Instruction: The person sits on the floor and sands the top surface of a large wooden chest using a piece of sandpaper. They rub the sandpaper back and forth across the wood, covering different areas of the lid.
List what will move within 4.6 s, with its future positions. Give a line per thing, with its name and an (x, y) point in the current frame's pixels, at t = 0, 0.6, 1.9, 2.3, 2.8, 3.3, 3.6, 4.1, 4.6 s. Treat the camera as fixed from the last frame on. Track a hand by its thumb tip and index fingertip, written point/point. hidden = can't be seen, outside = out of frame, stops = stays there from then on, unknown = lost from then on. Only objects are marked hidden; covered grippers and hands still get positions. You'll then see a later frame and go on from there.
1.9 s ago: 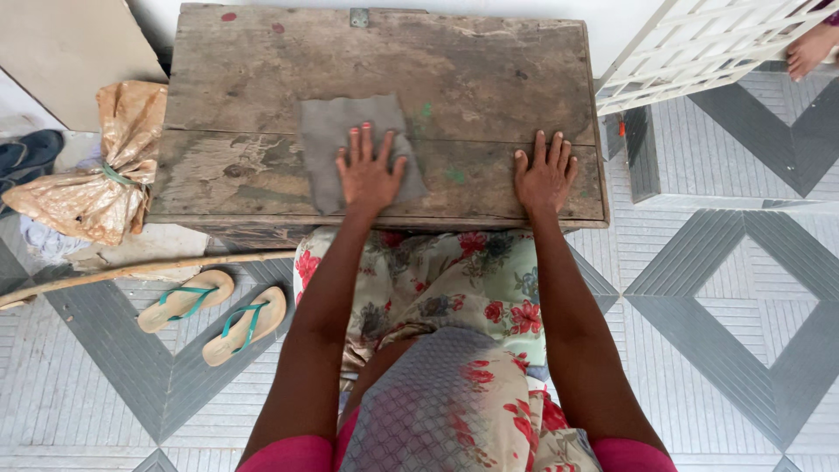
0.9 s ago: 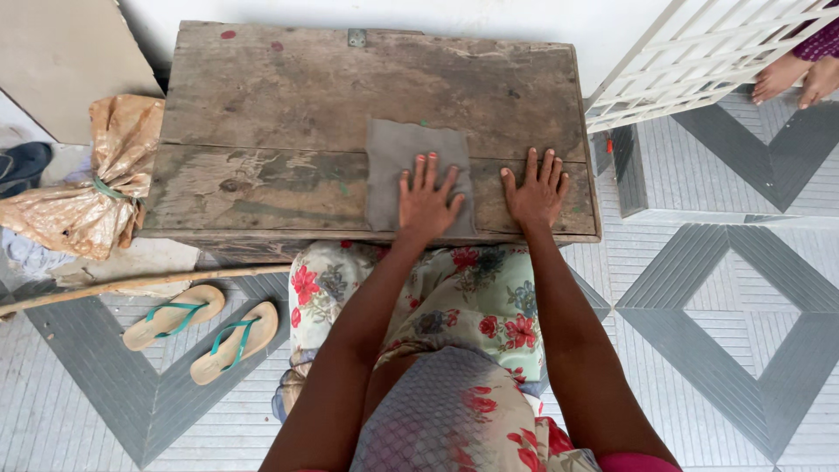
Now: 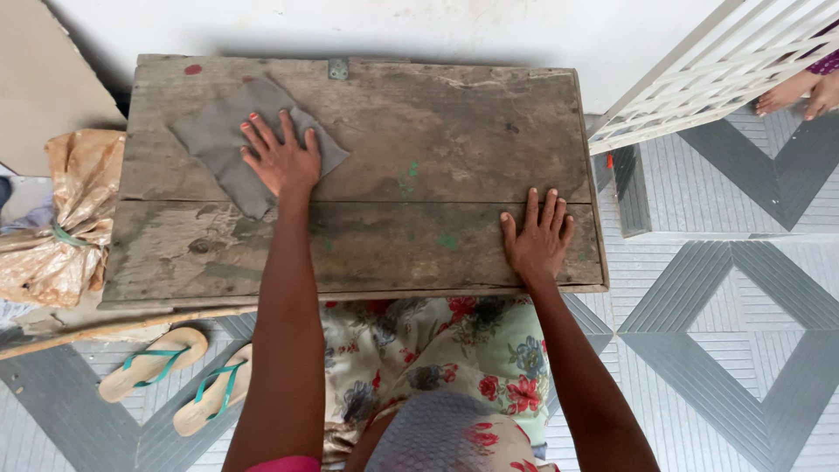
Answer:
grey sandpaper sheet: (258, 146) (487, 149) (449, 213) (450, 207) (352, 248) (577, 210) (481, 196) (404, 136) (557, 151)
left hand: (310, 132)/(281, 110) (527, 179)/(525, 149) (491, 227)/(482, 194) (303, 227)/(274, 200) (299, 219)/(271, 194) (304, 216)/(276, 191) (308, 203)/(281, 179) (310, 188)/(284, 164) (314, 184)/(288, 160)
right hand: (506, 215)/(536, 190) (510, 213)/(537, 190) (520, 209)/(548, 184) (519, 202)/(544, 178) (320, 272)/(320, 236) (568, 205)/(577, 183) (456, 196)/(481, 170) (380, 130)/(392, 104) (545, 138)/(563, 119)

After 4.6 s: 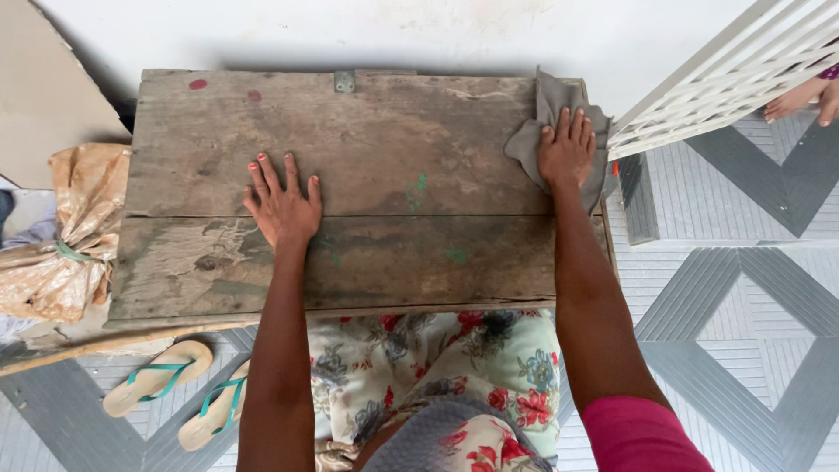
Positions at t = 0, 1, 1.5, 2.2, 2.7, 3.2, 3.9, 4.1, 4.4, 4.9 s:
grey sandpaper sheet: (561, 140) (399, 262) (559, 232) (455, 226) (502, 216) (443, 226) (409, 236) (397, 246) (399, 234) (153, 262)
left hand: (313, 177)/(286, 153) (339, 241)/(320, 212) (341, 245)/(320, 217) (334, 251)/(313, 222) (336, 252)/(314, 224) (334, 255)/(314, 226) (336, 256)/(317, 229) (327, 246)/(309, 221) (451, 251)/(443, 222) (208, 232)/(177, 210)
right hand: (549, 127)/(568, 107) (386, 266)/(386, 238) (543, 235)/(563, 208) (436, 228)/(448, 194) (483, 211)/(507, 184) (423, 227)/(435, 192) (395, 234)/(409, 198) (469, 204)/(475, 178) (519, 221)/(535, 194) (507, 221)/(531, 196)

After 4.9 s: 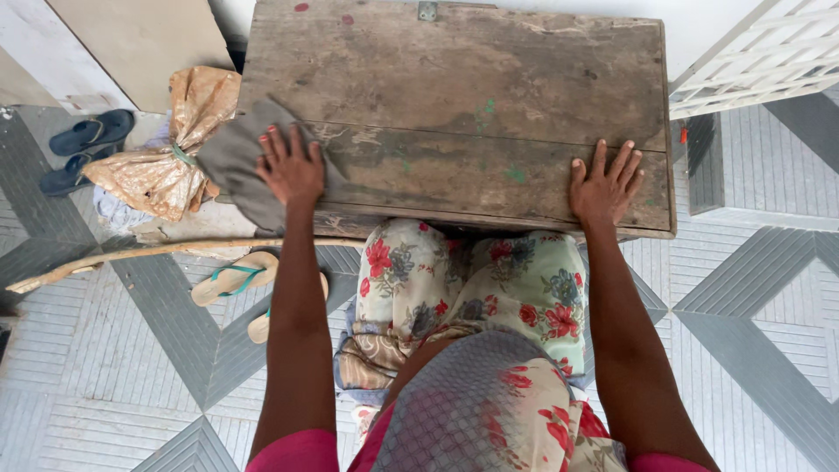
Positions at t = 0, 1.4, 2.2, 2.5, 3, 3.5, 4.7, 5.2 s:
grey sandpaper sheet: (269, 164) (390, 73) (340, 147) (518, 173) (332, 161) (299, 158) (266, 170) (474, 170)
left hand: (314, 143)/(292, 123) (441, 71)/(427, 48) (395, 137)/(373, 113) (566, 203)/(564, 171) (383, 159)/(364, 134) (353, 141)/(327, 123) (295, 147)/(267, 132) (529, 187)/(518, 154)

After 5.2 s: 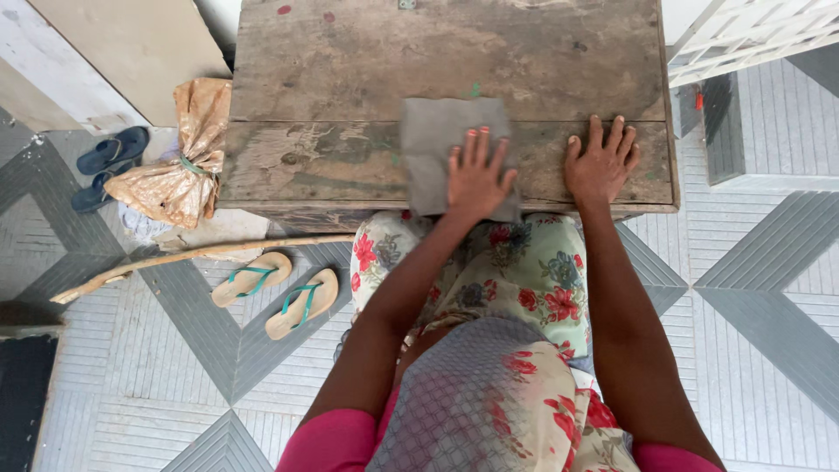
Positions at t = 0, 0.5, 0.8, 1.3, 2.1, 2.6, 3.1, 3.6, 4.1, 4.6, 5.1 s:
grey sandpaper sheet: (459, 157) (328, 143) (254, 177) (472, 150) (273, 157) (371, 145) (505, 100) (297, 81) (266, 179) (465, 155) (381, 163)
left hand: (515, 169)/(502, 136) (377, 131)/(355, 108) (276, 151)/(249, 140) (525, 164)/(515, 130) (299, 130)/(274, 115) (422, 137)/(402, 112) (553, 126)/(553, 95) (340, 61)/(320, 44) (287, 144)/(260, 133) (521, 167)/(508, 133) (435, 163)/(416, 135)

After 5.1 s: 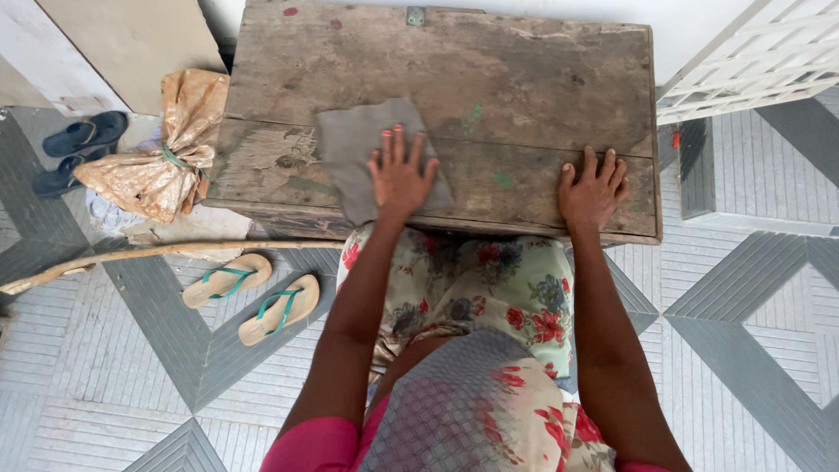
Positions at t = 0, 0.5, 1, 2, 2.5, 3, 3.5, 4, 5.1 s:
grey sandpaper sheet: (381, 157) (269, 162) (447, 115) (316, 64) (268, 142) (491, 176) (353, 163) (268, 174) (312, 143)
left hand: (433, 163)/(418, 135) (303, 139)/(275, 123) (499, 123)/(485, 96) (354, 55)/(337, 36) (312, 120)/(286, 103) (540, 208)/(536, 174) (403, 165)/(389, 137) (308, 149)/(281, 132) (361, 134)/(341, 111)

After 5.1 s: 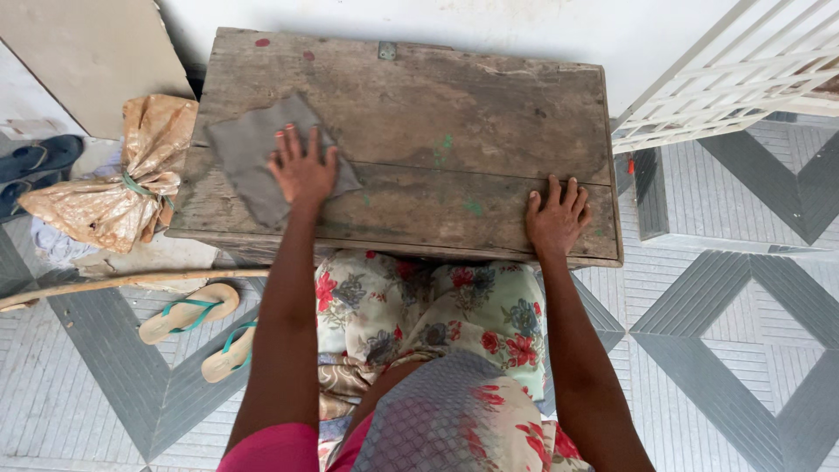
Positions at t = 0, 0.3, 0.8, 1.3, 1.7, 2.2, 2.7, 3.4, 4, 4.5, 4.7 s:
grey sandpaper sheet: (282, 157) (215, 186) (395, 144) (482, 171) (482, 171) (415, 133) (583, 139) (440, 216) (603, 219) (434, 208) (433, 202)
left hand: (332, 150)/(312, 127) (246, 157)/(217, 141) (447, 147)/(428, 122) (437, 154)/(422, 125) (377, 166)/(357, 139) (370, 138)/(352, 116) (374, 136)/(356, 115) (395, 189)/(386, 163) (397, 198)/(386, 173) (391, 200)/(380, 177) (390, 201)/(379, 180)
right hand: (536, 194)/(555, 177) (532, 194)/(552, 175) (535, 193)/(554, 176) (533, 198)/(551, 178) (548, 165)/(553, 160) (397, 132)/(402, 110) (574, 128)/(586, 115) (417, 220)/(424, 194) (588, 217)/(607, 197) (413, 217)/(417, 188) (415, 208)/(417, 181)

